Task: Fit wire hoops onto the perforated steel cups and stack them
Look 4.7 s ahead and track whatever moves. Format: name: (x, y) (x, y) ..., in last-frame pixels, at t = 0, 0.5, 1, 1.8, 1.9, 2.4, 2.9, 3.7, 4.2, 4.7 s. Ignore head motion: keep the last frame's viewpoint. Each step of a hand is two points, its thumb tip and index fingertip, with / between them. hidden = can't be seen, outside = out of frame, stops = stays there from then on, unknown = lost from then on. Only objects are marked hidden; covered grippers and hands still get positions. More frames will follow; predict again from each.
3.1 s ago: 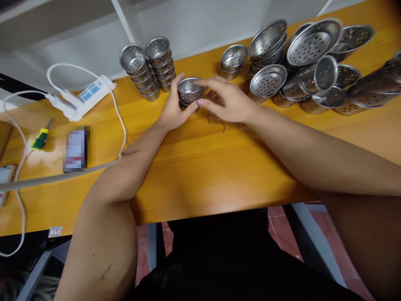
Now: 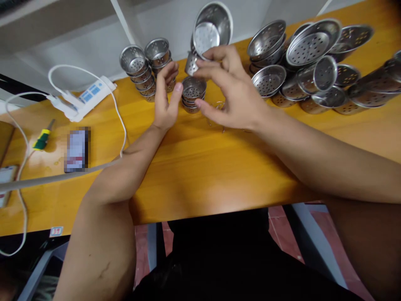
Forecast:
stack of perforated steel cups: (194, 94) (194, 94) (194, 94) (194, 94) (194, 94) (194, 94) (194, 94) (194, 94) (194, 94) (201, 107)
perforated steel cup: (212, 29) (186, 59) (191, 84) (192, 94) (192, 94) (193, 94) (174, 83) (197, 97) (210, 71) (206, 87)
perforated steel cup: (195, 62) (177, 87) (182, 109) (183, 117) (183, 118) (185, 116) (170, 105) (185, 116) (175, 105) (182, 109)
left hand: (171, 93)/(172, 66) (149, 56)/(181, 58) (159, 61)/(184, 84) (178, 72)/(189, 96) (180, 73)/(190, 95) (178, 77)/(198, 93) (140, 54)/(177, 72) (187, 78)/(190, 91) (167, 79)/(174, 77) (192, 99)/(188, 89)
right hand: (189, 113)/(186, 82) (181, 133)/(169, 106) (193, 106)/(183, 90) (194, 116)/(195, 118) (192, 115)/(200, 117) (191, 110)/(217, 107) (201, 104)/(228, 111) (191, 119)/(182, 79) (201, 89)/(206, 56) (195, 102)/(190, 74)

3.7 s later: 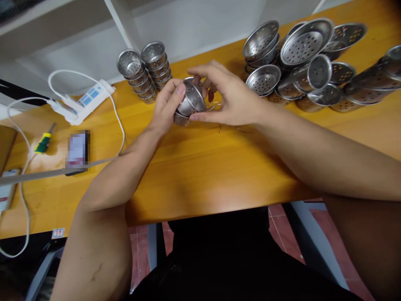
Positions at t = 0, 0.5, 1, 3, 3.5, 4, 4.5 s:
stack of perforated steel cups: (191, 97) (191, 97) (197, 109) (205, 99) stops
perforated steel cup: (192, 99) (205, 73) (201, 89) (207, 83) stops
perforated steel cup: (182, 118) (172, 107) (180, 111) (181, 118) (184, 124) (187, 125) (187, 119)
left hand: (182, 81)/(186, 94) (164, 82)/(171, 80) (188, 101)/(185, 91) unknown
right hand: (187, 120)/(178, 82) (197, 91)/(201, 59) (191, 104)/(186, 76) (182, 125)/(174, 121) (182, 138)/(184, 138) (174, 123)/(194, 127) (173, 123)/(195, 124)

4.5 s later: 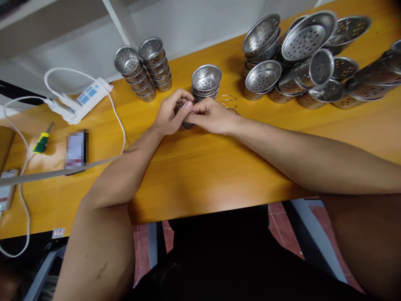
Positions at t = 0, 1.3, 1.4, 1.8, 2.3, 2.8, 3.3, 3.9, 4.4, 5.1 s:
stack of perforated steel cups: (206, 93) (206, 93) (206, 93) (206, 93) (206, 93) (206, 93) (206, 93) (206, 93) (199, 90) (183, 72)
perforated steel cup: (206, 79) (206, 79) (206, 79) (206, 79) (206, 79) hidden hidden hidden (200, 78) (181, 61)
perforated steel cup: (186, 117) (186, 112) (185, 112) (213, 47) (207, 68) (207, 69) (206, 70) (207, 71) (202, 63) (179, 46)
left hand: (189, 101)/(192, 104) (174, 100)/(184, 85) (172, 100)/(185, 87) (173, 93)/(174, 86) (188, 112)/(190, 80) (192, 107)/(192, 80) (190, 111)/(190, 80) (191, 111)/(192, 87) (196, 117)/(197, 103) (194, 111)/(188, 92)
right hand: (171, 121)/(194, 122) (182, 130)/(174, 98) (183, 132)/(175, 99) (203, 86)/(208, 22) (199, 93)/(198, 52) (193, 98)/(186, 70) (192, 104)/(180, 71) (193, 96)/(187, 58) (184, 130)/(171, 87) (187, 112)/(181, 86)

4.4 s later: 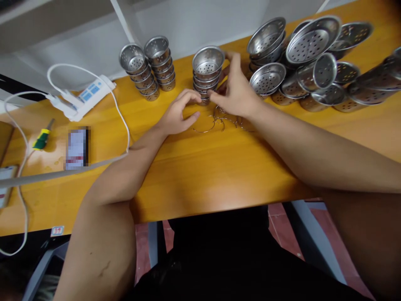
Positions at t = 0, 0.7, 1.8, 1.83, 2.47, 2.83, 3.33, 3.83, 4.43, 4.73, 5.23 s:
stack of perforated steel cups: (206, 89) (188, 71) stops
perforated steel cup: (207, 77) (187, 59) stops
perforated steel cup: (208, 63) (185, 45) stops
perforated steel cup: (266, 37) (266, 37) (270, 31) (270, 31) (265, 4) (193, 96) (188, 96) (193, 90) (194, 95) stops
perforated steel cup: (268, 54) (268, 54) (260, 52) (260, 52) (252, 33) (188, 109) (183, 107) (188, 115) stops
left hand: (199, 116)/(200, 103) (196, 111)/(191, 91) (194, 112)/(189, 96) (195, 112)/(189, 96) (195, 103)/(190, 84) (201, 116)/(196, 79) (200, 111)/(192, 85) (197, 104)/(192, 81) (191, 99)/(194, 92) (192, 99)/(194, 93) (189, 96)/(192, 91)
right hand: (187, 129)/(176, 86) (190, 112)/(184, 86) (251, 62)/(258, 53) (252, 62)/(259, 54) (239, 62)/(237, 50) (187, 123)/(192, 117) (195, 116)/(188, 112) (196, 109)/(194, 100) (198, 108)/(206, 108) (198, 106)/(206, 109) (193, 106)/(207, 107)

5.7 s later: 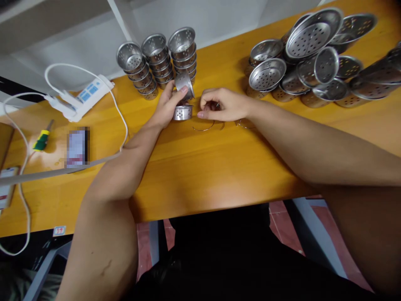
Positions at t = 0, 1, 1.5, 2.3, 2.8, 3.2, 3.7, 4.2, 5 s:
perforated steel cup: (184, 86) (190, 91) (191, 92) (217, 55) (213, 76) (207, 72) stops
perforated steel cup: (183, 112) (183, 112) (183, 112) (184, 109) (189, 102) stops
left hand: (182, 86)/(184, 85) (190, 89)/(188, 93) (188, 87)/(189, 94) (182, 80)/(187, 89) (196, 120)/(191, 86) (197, 118)/(188, 85) (190, 117)/(185, 86) (188, 108)/(190, 100) (185, 100)/(191, 97)
right hand: (194, 120)/(206, 112) (191, 112)/(195, 108) (193, 110)/(193, 104) (212, 75)/(222, 68) (204, 86)/(212, 83) (202, 88)/(208, 79) (193, 107)/(189, 99) (189, 112)/(197, 110) (185, 105)/(199, 105)

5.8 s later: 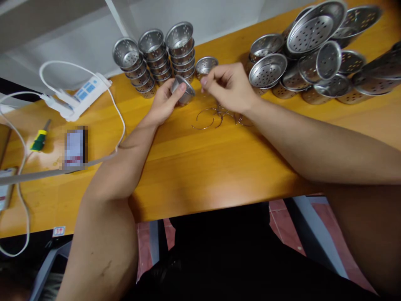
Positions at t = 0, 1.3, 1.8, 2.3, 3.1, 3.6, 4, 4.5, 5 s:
perforated steel cup: hidden (206, 83) (223, 53) (216, 56) (207, 60) stops
perforated steel cup: (268, 71) (268, 71) (268, 71) (268, 71) (268, 71) (259, 77) (255, 81) (203, 78) (179, 96)
right hand: (193, 83)/(204, 94) (194, 100)/(199, 73) (208, 72)/(218, 29) unknown

